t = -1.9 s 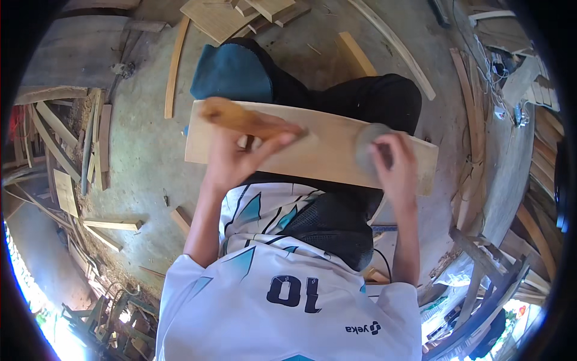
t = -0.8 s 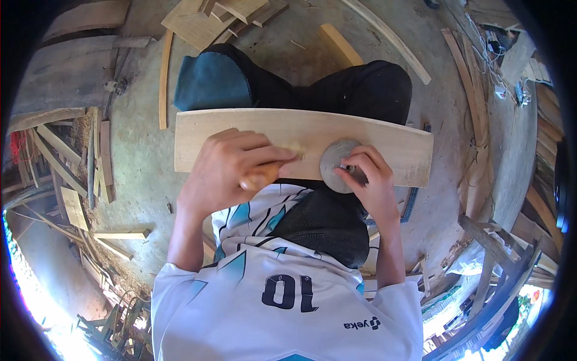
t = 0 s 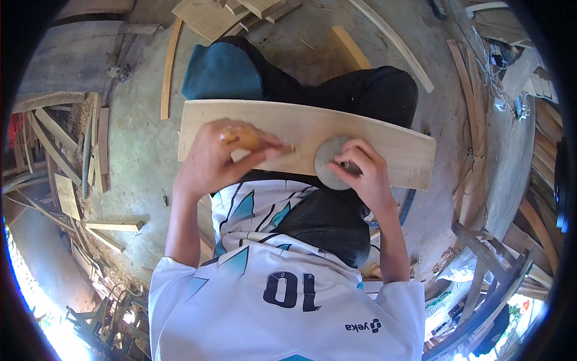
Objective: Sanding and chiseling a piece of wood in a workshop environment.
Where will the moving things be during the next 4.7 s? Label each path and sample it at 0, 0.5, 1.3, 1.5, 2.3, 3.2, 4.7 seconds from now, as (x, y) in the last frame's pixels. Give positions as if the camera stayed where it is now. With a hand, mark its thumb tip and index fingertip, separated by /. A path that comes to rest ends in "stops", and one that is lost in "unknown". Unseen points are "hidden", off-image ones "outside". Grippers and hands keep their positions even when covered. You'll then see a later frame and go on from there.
paintbrush with orange wooden handle: (260, 144) (250, 164) (219, 151) (207, 108) (175, 131) (159, 129) (150, 123)
round grey sanding disc with red abrasive face: (339, 162) (330, 160) (310, 139) (302, 112) (295, 150) (294, 127) (349, 116)
left hand: (274, 155)/(282, 145) (261, 171)/(267, 161) (232, 157)/(239, 148) (221, 113)/(226, 102) (184, 140)/(192, 128) (173, 119)/(172, 123) (151, 104)/(157, 106)
right hand: (333, 164)/(341, 159) (323, 158)/(335, 154) (312, 146)/(313, 137) (301, 123)/(302, 112) (295, 155)/(295, 146) (285, 150)/(286, 110) (389, 99)/(340, 80)

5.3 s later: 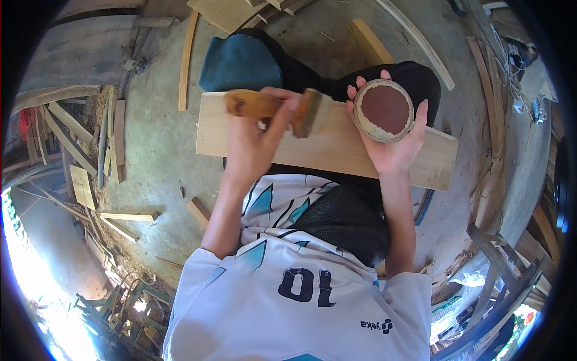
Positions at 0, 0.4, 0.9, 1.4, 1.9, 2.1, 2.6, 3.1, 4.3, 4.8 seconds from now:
paintbrush with orange wooden handle: (279, 108) (165, 122) (347, 121) (321, 103) (234, 141) (173, 144) (171, 149) (296, 157) (318, 100) (304, 152)
round grey sanding disc with red abrasive face: (384, 111) (383, 108) (377, 112) (374, 114) (377, 110) (377, 110) (378, 110) (378, 110) (415, 121) (415, 118)
left hand: (291, 103)/(293, 103) (165, 107)/(174, 106) (358, 124)/(361, 106) (342, 108)/(348, 99) (230, 129)/(240, 129) (171, 129)/(180, 132) (172, 134)/(173, 136) (307, 147)/(296, 156) (333, 106)/(336, 93) (320, 164)/(322, 153)
right hand: (428, 102)/(383, 72) (424, 99)/(379, 71) (417, 98)/(373, 73) (415, 97)/(369, 72) (418, 95)/(370, 72) (418, 94)/(370, 72) (418, 93)/(371, 71) (419, 95)/(370, 72) (453, 117)/(418, 86) (451, 112)/(415, 84)

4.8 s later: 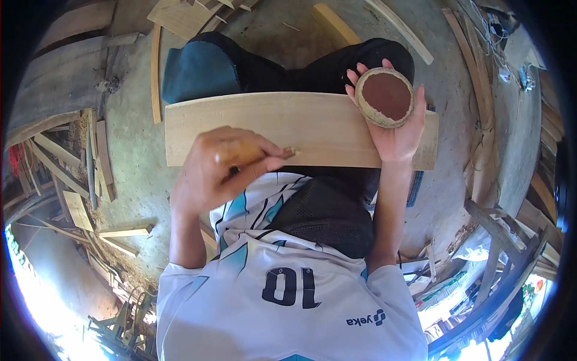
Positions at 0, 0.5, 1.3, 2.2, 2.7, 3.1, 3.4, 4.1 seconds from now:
paintbrush with orange wooden handle: (259, 153) (296, 127) (330, 96) (371, 122) (396, 101) (425, 155) (397, 107) (417, 156)
round grey sanding disc with red abrasive face: (385, 97) (403, 106) (429, 120) (432, 150) (428, 145) (428, 143) (429, 144) (438, 173)
left hand: (276, 163)/(278, 151) (306, 128)/(306, 122) (343, 101)/(339, 99) (381, 138)/(383, 126) (407, 109)/(404, 99) (433, 158)/(434, 151) (409, 125)/(403, 115) (415, 172)/(409, 160)

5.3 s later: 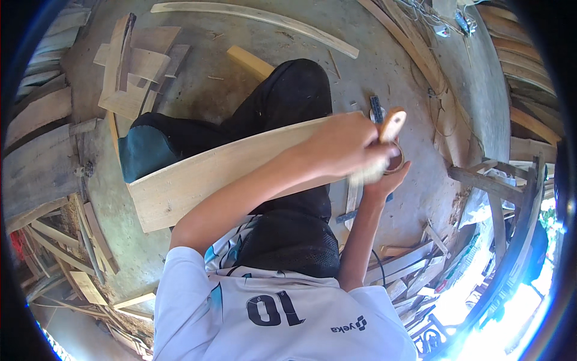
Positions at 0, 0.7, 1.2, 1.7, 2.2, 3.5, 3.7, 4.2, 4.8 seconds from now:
wide light wooden board: (251, 169) (247, 172) (239, 171) (229, 160) (221, 138) (235, 165) (240, 163) (244, 165) (246, 164)
paintbrush with orange wooden handle: (380, 146) (126, 210) (145, 223) (128, 218) (125, 181) (133, 193) stops
round grey sanding disc with red abrasive face: (390, 157) hidden hidden hidden (360, 126) (270, 162) (273, 161) (330, 134) (333, 148)
left hand: (390, 149)/(369, 147) (127, 200)/(125, 200) (147, 213)/(139, 196) (144, 214)/(132, 200) (127, 166)/(137, 175) (135, 180)/(144, 196) stops
right hand: (410, 161)/(395, 134) (360, 151)/(371, 136) (355, 148)/(368, 121) (380, 130)/(380, 117) (364, 104)/(353, 101) (286, 165)/(274, 150) (306, 155)/(307, 138) (321, 132)/(333, 135) (327, 140)/(341, 149)

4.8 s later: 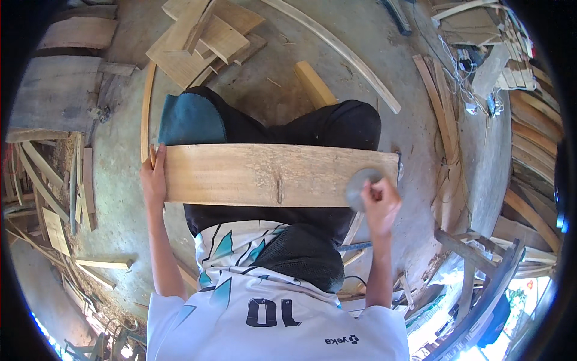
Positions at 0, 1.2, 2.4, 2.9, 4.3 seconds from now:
wide light wooden board: (281, 175) (278, 174) (275, 175) (273, 175) (267, 172)
round grey sanding disc with red abrasive face: (367, 190) (364, 201) (355, 203) (317, 196) (336, 153)
right hand: (364, 181)/(374, 193) (367, 185)/(375, 195) (353, 192)/(362, 202) (317, 184)/(329, 192) (329, 148)/(339, 154)

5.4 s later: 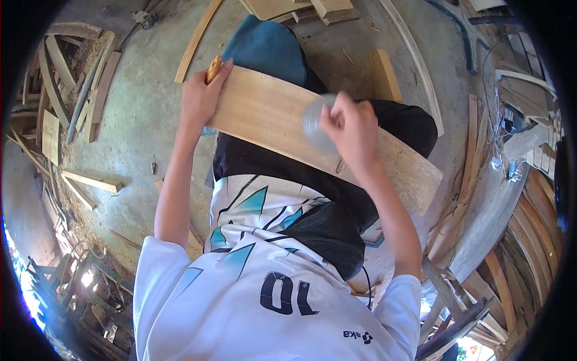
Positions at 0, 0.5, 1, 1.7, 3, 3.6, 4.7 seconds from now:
paintbrush with orange wooden handle: (214, 71) (217, 70) (202, 72) (143, 124) (296, 134) (305, 150) (258, 116)
round grey sanding disc with red abrasive face: (325, 123) (297, 138) (277, 114) (313, 135) (404, 155) (402, 149) (401, 146)
left hand: (230, 64)/(217, 86) (229, 62)/(220, 84) (207, 62)/(211, 81) (117, 119)/(138, 111) (298, 128)/(301, 130) (316, 150)/(311, 138) (272, 131)/(267, 130)
right hand: (318, 115)/(329, 120) (288, 129)/(299, 131) (267, 109)/(277, 109) (305, 126)/(319, 129) (413, 159)/(405, 140) (409, 153)/(403, 136) (408, 149)/(400, 133)

